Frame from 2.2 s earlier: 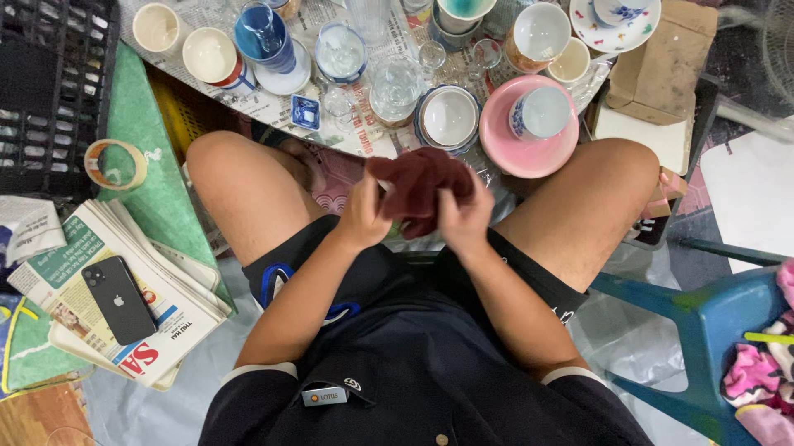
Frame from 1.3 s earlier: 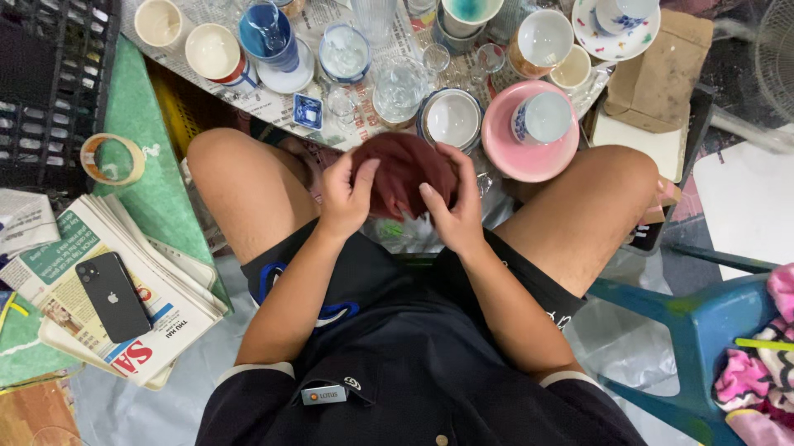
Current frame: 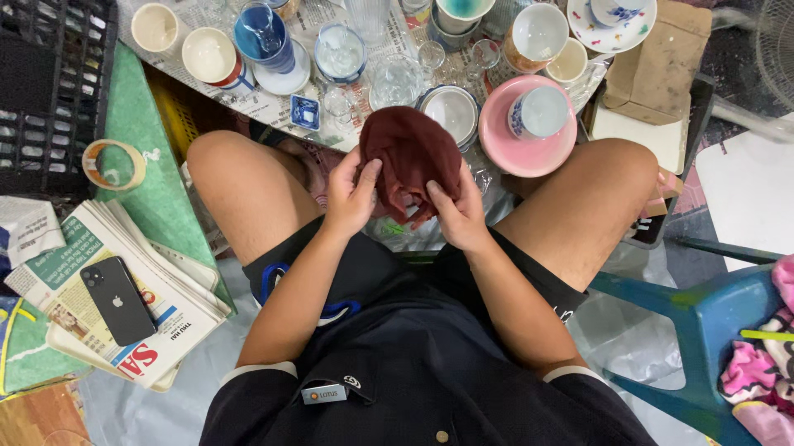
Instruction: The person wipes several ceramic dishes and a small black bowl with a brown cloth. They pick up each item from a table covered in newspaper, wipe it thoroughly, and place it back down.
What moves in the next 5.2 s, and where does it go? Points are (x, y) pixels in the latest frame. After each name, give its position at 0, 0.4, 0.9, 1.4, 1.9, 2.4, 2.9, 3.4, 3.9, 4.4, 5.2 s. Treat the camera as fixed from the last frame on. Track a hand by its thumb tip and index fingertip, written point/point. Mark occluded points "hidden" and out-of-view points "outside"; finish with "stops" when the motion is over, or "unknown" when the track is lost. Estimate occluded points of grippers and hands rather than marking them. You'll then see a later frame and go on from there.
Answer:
brown cloth: (408, 159) (410, 172) (418, 177) (415, 205) (438, 181) (382, 210) (345, 215) (338, 202) (346, 189) (359, 175) (443, 181)
small white plate with red and blue figure: hidden hidden (417, 198) (402, 247) (399, 183) (204, 63) outside outside outside outside outside
small glossy black bowl: hidden hidden hidden hidden hidden hidden outside outside outside outside (305, 130)
left hand: (380, 162)/(382, 141) (397, 175)/(389, 149) (377, 164)/(381, 180) (391, 177)/(399, 167) (377, 170)/(375, 180) (167, 72)/(180, 108) outside outside outside outside (249, 146)/(322, 87)
right hand: (431, 187)/(437, 145) (417, 192)/(433, 158) (436, 176)/(437, 153) (411, 215)/(402, 186) (445, 183)/(443, 156) (382, 249)/(399, 225) (351, 237)/(372, 210) (351, 231)/(364, 202) (363, 213)/(373, 189) (376, 203)/(378, 182) (496, 182)/(478, 162)

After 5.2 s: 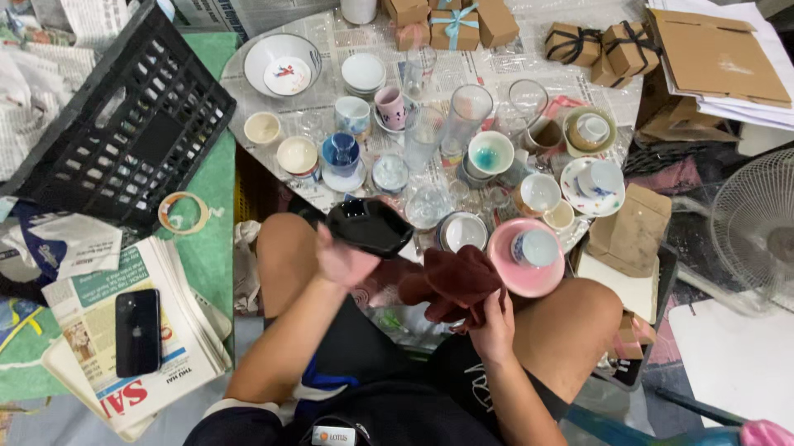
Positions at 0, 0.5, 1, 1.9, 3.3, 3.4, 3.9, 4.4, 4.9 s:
brown cloth: (453, 282) (425, 226) (393, 255) (371, 264) (371, 268) (374, 270) (375, 270) (388, 271) (413, 274)
small glossy black bowl: (370, 225) (372, 237) (373, 245) (370, 242) (370, 245) (376, 244) (377, 252) (379, 260) (393, 268)
left hand: (321, 229)/(380, 195) (381, 245)/(415, 238) (348, 235)/(397, 229) (384, 243)/(387, 225) (353, 237)/(401, 231) (357, 244)/(403, 242) (353, 246)/(403, 245) (355, 243)/(411, 242) (399, 280)/(410, 241)
right hand: (498, 291)/(484, 272) (398, 287)/(420, 246) (391, 334)/(393, 299) (365, 329)/(370, 280) (375, 318)/(391, 274) (377, 307)/(392, 263) (371, 323)/(374, 277) (402, 304)/(407, 290) (418, 297)/(419, 276)

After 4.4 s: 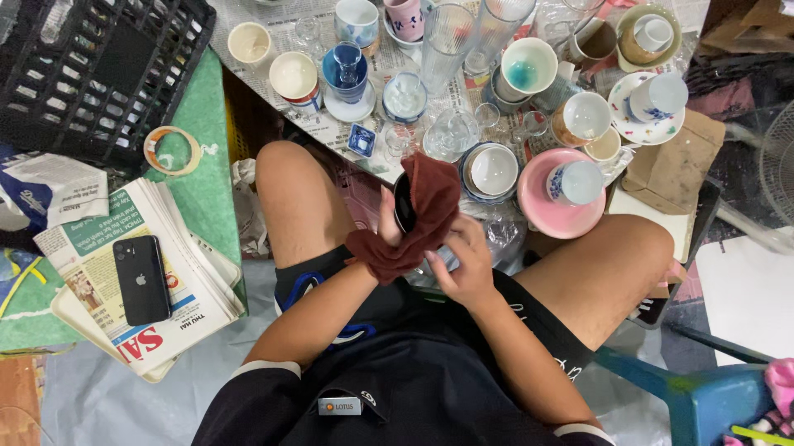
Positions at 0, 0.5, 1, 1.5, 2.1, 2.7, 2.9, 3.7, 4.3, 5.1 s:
brown cloth: (417, 217) (442, 220) (478, 233) (419, 283) (462, 199) (494, 138) (519, 125) (449, 139) (504, 148) (518, 173)
small glossy black bowl: (407, 204) (422, 214) (478, 245) (457, 232) (428, 214) (439, 141) (464, 134) (429, 130) (451, 168) (429, 138)
left hand: (380, 186)/(440, 185) (433, 227)/(441, 184) (444, 224)/(440, 223) (430, 294)/(423, 291) (450, 198)/(456, 199) (426, 136)/(453, 127) (450, 131)/(470, 119) (399, 129)/(449, 123) (427, 142)/(459, 142) (404, 119)/(445, 118)
right hand: (432, 253)/(438, 238) (447, 245)/(449, 222) (489, 241)/(473, 216) (432, 306)/(428, 302) (462, 214)/(451, 211) (474, 167)/(490, 139) (491, 159)/(515, 126) (448, 195)/(441, 151) (531, 163)/(531, 146) (561, 160)/(540, 153)

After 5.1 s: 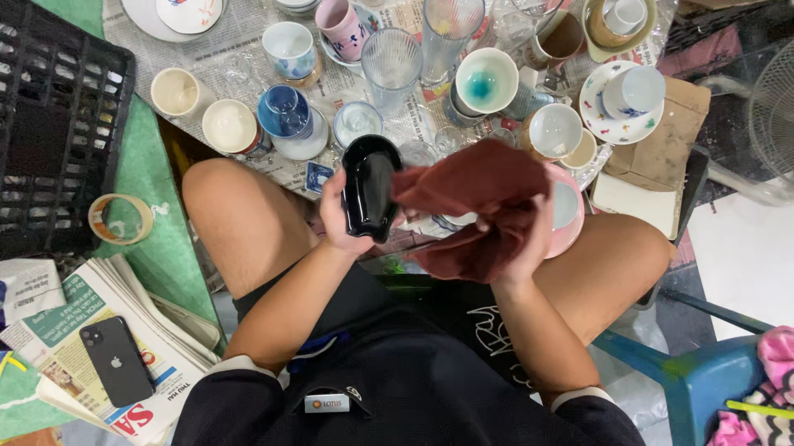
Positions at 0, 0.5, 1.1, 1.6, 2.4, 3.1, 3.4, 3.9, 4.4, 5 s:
brown cloth: (478, 204) (409, 187) (403, 207) (404, 175) (416, 196) (380, 195) (363, 212) (398, 219) (423, 183) (404, 197)
small glossy black bowl: (370, 187) (377, 205) (384, 183) (379, 195) (372, 215) (353, 181) (345, 166) (342, 192) (400, 218) (371, 188)
left hand: (338, 169)/(384, 163) (408, 194)/(423, 174) (393, 189)/(393, 173) (393, 177)/(400, 146) (412, 212)/(425, 190) (405, 198)/(413, 174) (395, 202)/(396, 174) (407, 224)/(416, 190) (410, 194)/(419, 191) (430, 207)/(437, 205)
right hand: (523, 190)/(501, 177) (409, 245)/(401, 206) (401, 257)/(386, 229) (398, 255)/(379, 230) (413, 250)/(415, 218) (400, 255)/(378, 240) (385, 262)/(363, 249) (404, 256)/(385, 247) (440, 232)/(435, 201) (397, 252)/(411, 207)

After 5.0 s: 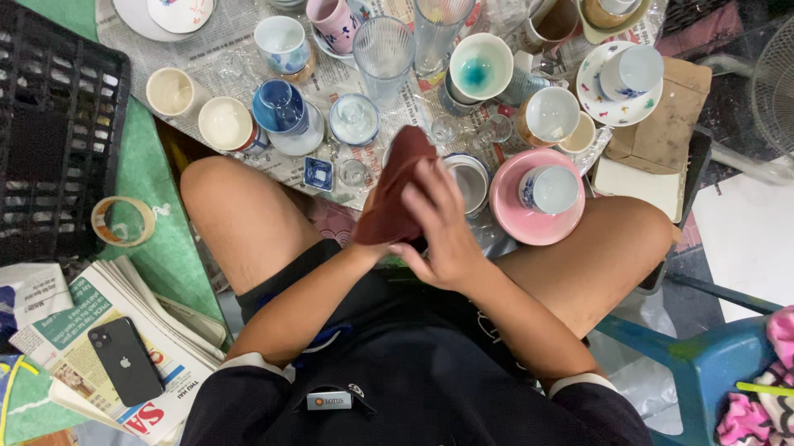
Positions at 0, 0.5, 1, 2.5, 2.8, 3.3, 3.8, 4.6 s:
brown cloth: (397, 186) (367, 194) (393, 204) (410, 186) (384, 230) (403, 226) (435, 215) (453, 216)
small glossy black bowl: (365, 180) (341, 158) hidden hidden (357, 187) (366, 207) (407, 215) (428, 206)
left hand: (425, 196)/(433, 194) (379, 174)/(389, 160) (413, 203)/(415, 170) (391, 191)/(388, 180) (401, 203)/(398, 191) (395, 189)/(397, 179) (402, 192)/(415, 182) (418, 229)/(420, 195)
right hand: (393, 242)/(404, 195) (370, 266)/(364, 219) (428, 257)/(414, 190) (411, 243)/(402, 205) (380, 258)/(365, 234) (384, 255)/(372, 232) (400, 257)/(394, 203) (459, 220)/(444, 192)

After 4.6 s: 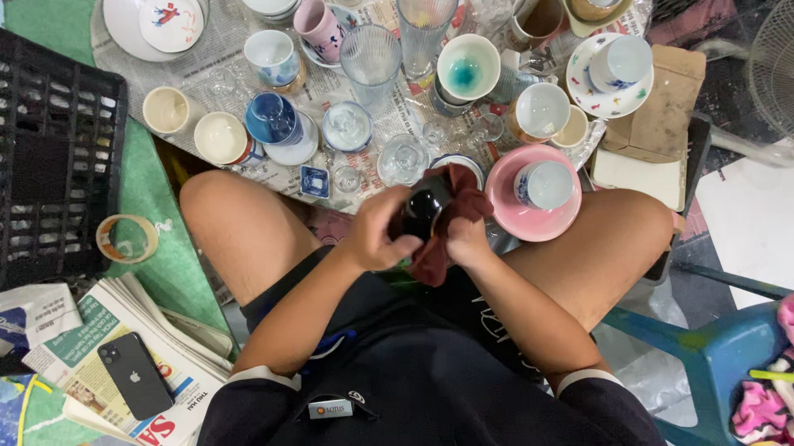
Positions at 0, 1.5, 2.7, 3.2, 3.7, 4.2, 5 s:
brown cloth: (452, 217) (439, 209) (424, 237) (397, 245) (410, 244) (409, 247) (406, 249)
small glossy black bowl: (423, 208) (399, 187) (406, 205) (328, 153) (192, 11) (224, 32) (235, 35)
left hand: (415, 232)/(416, 198) (369, 193)/(381, 161) (373, 192)/(385, 174) (291, 144)/(287, 128) (162, 21)/(152, 6) (206, 14)/(178, 14) (221, 36)/(201, 27)
right hand: (457, 221)/(441, 194) (402, 239)/(419, 207) (475, 206)/(421, 153) (441, 267)/(416, 259) (441, 263)/(413, 251) (443, 267)/(414, 258) (437, 265)/(410, 251)

